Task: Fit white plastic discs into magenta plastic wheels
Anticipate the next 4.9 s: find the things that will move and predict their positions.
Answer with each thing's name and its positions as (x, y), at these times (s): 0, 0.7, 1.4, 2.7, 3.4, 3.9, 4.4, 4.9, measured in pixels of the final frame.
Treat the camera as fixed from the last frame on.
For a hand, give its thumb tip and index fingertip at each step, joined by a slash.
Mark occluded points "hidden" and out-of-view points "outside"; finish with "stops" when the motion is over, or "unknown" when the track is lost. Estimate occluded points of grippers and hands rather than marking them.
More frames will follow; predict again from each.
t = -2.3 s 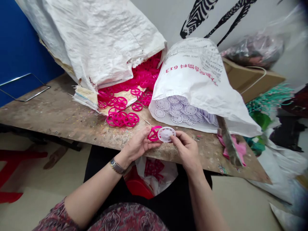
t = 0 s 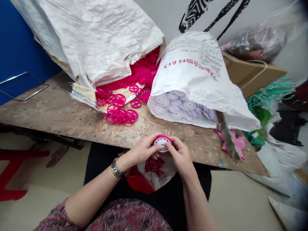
magenta plastic wheel: (163, 142) (164, 161) hidden hidden hidden hidden hidden hidden
white plastic disc: (162, 144) (163, 163) hidden hidden hidden hidden hidden hidden
magenta plastic wheel: hidden hidden hidden (151, 130) (158, 138) (161, 137) (164, 140) (163, 142)
white plastic disc: hidden hidden hidden (182, 119) (164, 137) (161, 140) (163, 146) (162, 144)
left hand: (162, 147)/(165, 137) (147, 117)/(148, 113) (137, 104)/(136, 106) (147, 127)/(146, 127) (159, 134)/(161, 135) (162, 139)/(165, 136) (162, 141)/(163, 144) (163, 145)/(165, 140)
right hand: (165, 142)/(163, 142) (166, 163)/(162, 159) (169, 160)/(163, 156) (183, 118)/(187, 121) (166, 135)/(169, 137) (165, 138)/(168, 134) (167, 141)/(165, 142) (166, 141)/(165, 141)

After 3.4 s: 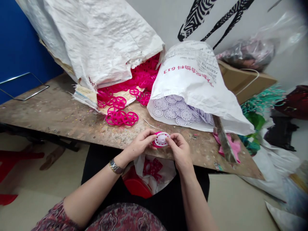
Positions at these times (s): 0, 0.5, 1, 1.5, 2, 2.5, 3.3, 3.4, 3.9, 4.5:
magenta plastic wheel: (158, 140) (160, 139) (163, 142) (162, 144) (162, 144) (161, 142) (162, 143) (162, 144) (164, 174) hidden
white plastic disc: (163, 139) (160, 143) (162, 148) (161, 146) (162, 146) (161, 143) (162, 145) (162, 146) (163, 175) hidden
left hand: (159, 136)/(160, 137) (161, 141)/(164, 138) (161, 143)/(162, 146) (162, 147)/(164, 143) (164, 149)/(166, 140) (164, 149)/(164, 137) (163, 150)/(164, 139) (163, 150)/(164, 140) (156, 144)/(158, 136) (138, 120)/(135, 115)
right hand: (165, 137)/(168, 140) (164, 140)/(167, 137) (166, 143)/(164, 144) (165, 143)/(164, 143) (165, 145)/(165, 142) (162, 148)/(162, 140) (164, 149)/(163, 140) (164, 149)/(163, 141) (169, 176)/(164, 171) (161, 175)/(156, 168)

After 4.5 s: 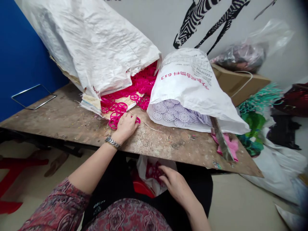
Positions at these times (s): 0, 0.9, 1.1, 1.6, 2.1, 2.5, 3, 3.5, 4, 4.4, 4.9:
magenta plastic wheel: hidden (160, 141) (157, 137) (156, 137) (156, 135) (159, 138) (163, 140) (163, 144) (164, 146) (164, 145) (166, 161)
white plastic disc: hidden hidden hidden hidden (172, 129) (163, 139) (164, 143) (162, 149) (163, 149) (164, 147) (166, 162)
left hand: (139, 124)/(135, 119) (160, 140)/(162, 136) (158, 135)/(159, 134) (157, 135)/(158, 133) (158, 137)/(157, 131) (162, 141)/(163, 135) (162, 143)/(167, 140) (162, 143)/(162, 148) (163, 150)/(165, 148) (164, 149)/(167, 142) (160, 154)/(163, 145)
right hand: (162, 175)/(157, 168) (165, 138)/(164, 136) (179, 124)/(179, 123) (182, 117)/(187, 113) (174, 127)/(176, 127) (166, 137)/(167, 137) (165, 142)/(165, 141) (163, 145)/(164, 147) (166, 144)/(166, 147) (165, 148)/(164, 143) (168, 163)/(165, 159)

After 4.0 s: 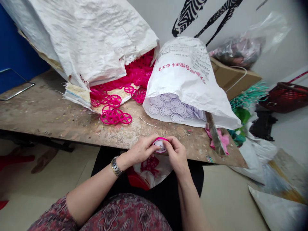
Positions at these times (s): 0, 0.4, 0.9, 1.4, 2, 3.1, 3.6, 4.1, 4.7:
magenta plastic wheel: (161, 142) (161, 141) (163, 158) hidden hidden hidden hidden hidden hidden
white plastic disc: (160, 146) (161, 143) (162, 159) hidden hidden hidden hidden hidden hidden
magenta plastic wheel: (126, 119) (126, 119) (126, 119) (127, 118) (154, 135) (155, 134) (154, 133) (154, 134) (157, 137)
white plastic disc: hidden hidden hidden hidden hidden hidden hidden (163, 133) (157, 140)
left hand: (160, 147)/(162, 145) (161, 146)/(164, 139) (157, 152)/(160, 141) (128, 122)/(130, 114) (155, 141)/(158, 125) (156, 135)/(157, 131) (155, 134)/(155, 128) (156, 135)/(156, 129) (157, 140)/(160, 135)
right hand: (164, 140)/(162, 144) (162, 145)/(161, 140) (165, 160)/(162, 156) (161, 170)/(157, 163) (163, 138)/(162, 133) (171, 118)/(178, 118) (182, 119)/(181, 119) (166, 133)/(164, 130) (160, 138)/(159, 135)

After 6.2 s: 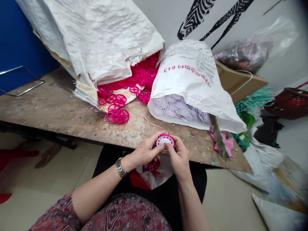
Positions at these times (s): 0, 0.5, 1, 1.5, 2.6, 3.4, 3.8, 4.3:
magenta plastic wheel: (165, 141) (165, 161) hidden hidden hidden hidden hidden hidden
white plastic disc: (165, 142) (164, 163) hidden hidden hidden hidden hidden hidden
magenta plastic wheel: hidden hidden (123, 115) (152, 135) (155, 133) (155, 132) (157, 134) (160, 137)
white plastic disc: hidden hidden hidden hidden hidden (168, 130) (159, 136) (160, 141)
left hand: (163, 147)/(166, 132) (143, 128)/(145, 117) (128, 120)/(127, 108) (154, 143)/(155, 125) (156, 132)/(157, 130) (157, 132)/(157, 128) (159, 136)/(160, 131) (161, 141)/(163, 138)
right hand: (166, 143)/(166, 139) (165, 161)/(162, 159) (163, 168)/(160, 161) (165, 142)/(163, 135) (181, 112)/(189, 108) (172, 129)/(174, 130) (163, 134)/(165, 137) (163, 139)/(162, 137)

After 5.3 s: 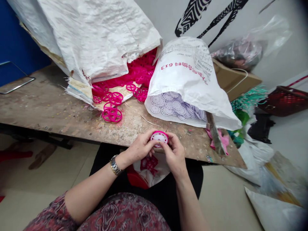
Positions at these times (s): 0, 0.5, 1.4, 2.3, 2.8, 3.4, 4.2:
magenta plastic wheel: (159, 138) (162, 144) hidden hidden hidden hidden hidden
white plastic disc: (159, 140) (162, 146) hidden hidden hidden hidden hidden
magenta plastic wheel: hidden hidden (114, 115) (160, 141) (154, 131) stops
left hand: (159, 141)/(161, 135) (160, 148)/(165, 140) (118, 121)/(118, 110) (159, 150)/(160, 130) (155, 131)/(154, 126) (155, 129)/(153, 125) (157, 134)/(157, 128)
right hand: (162, 141)/(162, 135) (164, 144)/(163, 142) (163, 165)/(162, 160) (163, 139)/(164, 137) (175, 116)/(175, 112) (179, 106)/(178, 104) (162, 130)/(164, 133)

